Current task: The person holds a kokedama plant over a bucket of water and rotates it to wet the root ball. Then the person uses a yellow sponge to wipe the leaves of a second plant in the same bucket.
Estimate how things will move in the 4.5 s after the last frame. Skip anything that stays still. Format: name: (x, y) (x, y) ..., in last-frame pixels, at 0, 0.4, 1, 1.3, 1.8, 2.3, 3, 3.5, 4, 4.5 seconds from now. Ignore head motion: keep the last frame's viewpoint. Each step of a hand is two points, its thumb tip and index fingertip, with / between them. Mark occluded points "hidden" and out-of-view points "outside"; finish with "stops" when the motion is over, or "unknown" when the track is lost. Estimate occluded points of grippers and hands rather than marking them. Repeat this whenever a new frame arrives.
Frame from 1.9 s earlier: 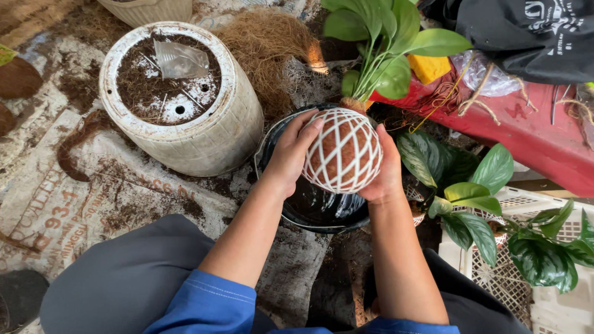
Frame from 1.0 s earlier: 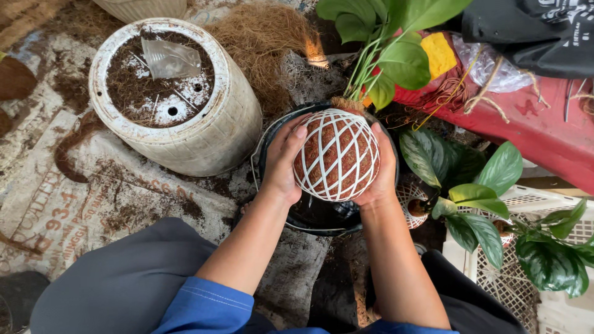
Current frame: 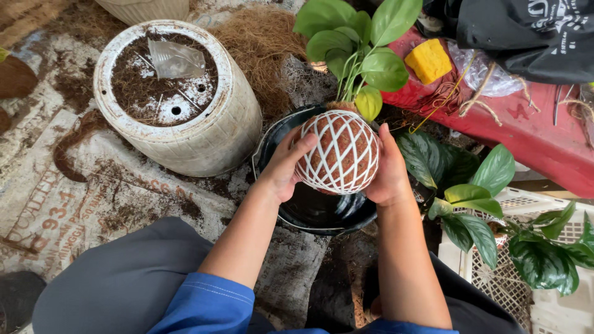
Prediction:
left hand: (310, 138)/(315, 126) (287, 132)/(313, 125) (293, 130)/(329, 135) (299, 136)/(326, 133) (291, 125)/(324, 125) (290, 126)/(315, 124) (297, 134)/(310, 112) (315, 160)/(317, 116) (327, 154)/(324, 126) (319, 137)/(302, 123)
right hand: (384, 123)/(347, 122) (351, 158)/(350, 153) (378, 174)/(373, 126) (394, 176)/(382, 131) (328, 184)/(370, 115) (316, 183)/(363, 119) (326, 190)/(372, 116) (401, 133)/(354, 123) (384, 140)/(354, 135) (393, 144)/(369, 130)

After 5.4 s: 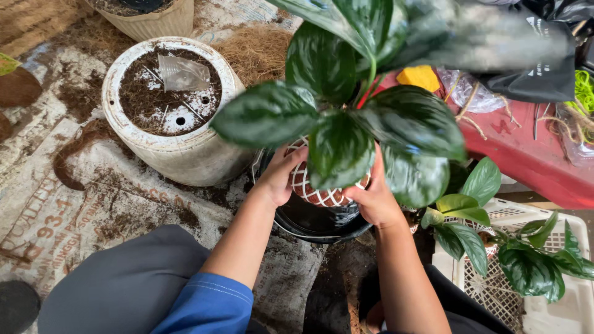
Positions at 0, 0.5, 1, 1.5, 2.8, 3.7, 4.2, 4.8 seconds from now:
kokedama plant with dark glossy leaves: (331, 148) (335, 146) (329, 146) (335, 145) (341, 143) (358, 149) (509, 205) (576, 295)
left hand: (303, 151)/(314, 136) (319, 156)/(311, 135) (309, 152)/(300, 134) (317, 166)/(306, 137) (307, 139)/(309, 128) (317, 133)/(331, 124) (440, 186)/(436, 137) (457, 212)/(452, 182)
right hand: (346, 193)/(360, 141) (348, 184)/(364, 130) (324, 196)/(346, 139) (335, 194)/(341, 159) (377, 135)/(349, 132) (367, 171)/(382, 126) (490, 240)/(516, 178) (529, 293)/(548, 292)

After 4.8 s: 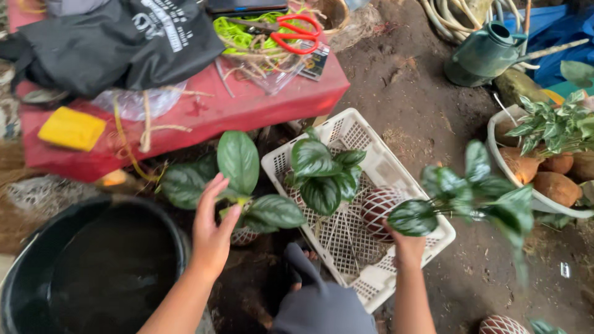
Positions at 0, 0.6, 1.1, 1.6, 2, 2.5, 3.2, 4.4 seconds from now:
kokedama plant with dark glossy leaves: (413, 206) (404, 180) (400, 183) (398, 187) (398, 186) (428, 162) stops
left hand: (242, 208)/(228, 180) (340, 241)/(340, 216) (382, 228)/(379, 204) (383, 213)/(387, 179) (379, 206)/(381, 172) (376, 201)/(382, 166) (383, 196)/(389, 159) (431, 174)/(425, 171)
right hand: (383, 223)/(400, 212) (374, 194)/(401, 183) (368, 189)/(387, 178) (368, 193)/(395, 181) (393, 207)/(410, 201) (399, 185)/(406, 165) (452, 202)/(464, 209) (440, 176)/(448, 170)

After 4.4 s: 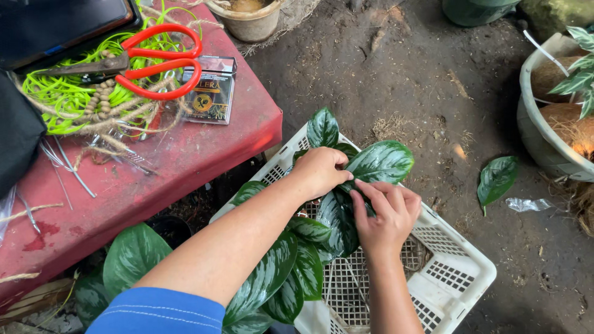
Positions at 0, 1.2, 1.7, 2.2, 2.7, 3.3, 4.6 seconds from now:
kokedama plant with broad pale-striped leaves: (130, 274) (130, 274) (130, 274) (270, 259) (269, 262) (137, 317) outside
left hand: (350, 178)/(343, 173) (226, 266)/(228, 230) outside outside outside outside outside
right hand: (355, 193)/(360, 184) (406, 251)/(405, 244) outside (267, 302)/(277, 267) (252, 292)/(263, 260) outside outside/(100, 333)

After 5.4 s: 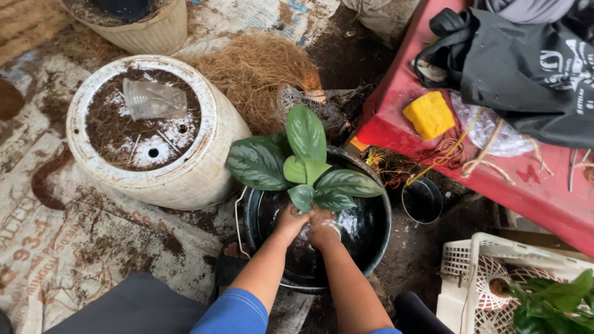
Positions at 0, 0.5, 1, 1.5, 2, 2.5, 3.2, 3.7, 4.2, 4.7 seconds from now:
kokedama plant with broad pale-striped leaves: (304, 190) (298, 188) (306, 186) (308, 189) (310, 187) (313, 199) (313, 207) (317, 201) (320, 210) (298, 194)
yellow sponge: (429, 115) (429, 115) (429, 115) (420, 114) (324, 239) (326, 252) (252, 208) (254, 198) (247, 199) (288, 199)
left hand: (314, 211)/(309, 203) (306, 207)/(302, 199) (312, 208)/(305, 200) (310, 207)/(299, 192) (264, 170)/(273, 168) (266, 189)/(270, 185) (236, 211)/(265, 195) (245, 208)/(272, 192) (236, 206)/(263, 183) (222, 201)/(254, 175)
right hand: (302, 234)/(311, 200) (326, 222)/(327, 209) (345, 205)/(338, 197) (414, 127)/(424, 100) (333, 250)/(324, 232) (323, 256)/(322, 242) (260, 219)/(251, 201) (268, 214)/(255, 198) (260, 213)/(243, 200) (287, 210)/(293, 192)

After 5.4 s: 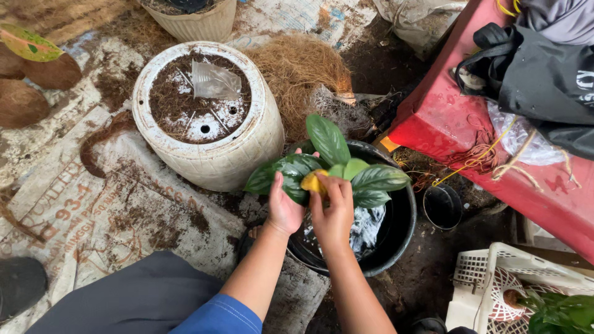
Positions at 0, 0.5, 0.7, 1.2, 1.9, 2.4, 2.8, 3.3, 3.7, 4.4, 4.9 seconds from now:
kokedama plant with broad pale-striped leaves: (332, 176) (340, 193) (334, 193) (325, 196) (322, 188) (323, 188) (319, 188) (327, 189) (327, 189) (329, 182) (332, 186)
yellow sponge: (314, 182) (342, 249) (343, 241) (348, 219) (357, 181) (390, 184) (363, 185) hidden hidden (341, 199) (353, 239)
left hand: (274, 173)/(299, 151) (252, 174)/(286, 155) (252, 185)/(266, 171) (339, 216)/(338, 216) (349, 193)/(359, 186) (346, 195)/(362, 191) (348, 194)/(369, 194) (366, 198)/(392, 212) (352, 216)/(353, 221) (322, 199)/(331, 192) (300, 206)/(324, 196)
right hand: (314, 193)/(320, 175) (353, 253)/(337, 244) (343, 239)/(345, 226) (350, 249)/(347, 232) (365, 189)/(359, 172) (393, 189)/(390, 178) (370, 199)/(363, 185) (369, 226)/(367, 220) (346, 248)/(339, 241) (343, 206)/(346, 192) (350, 236)/(345, 228)

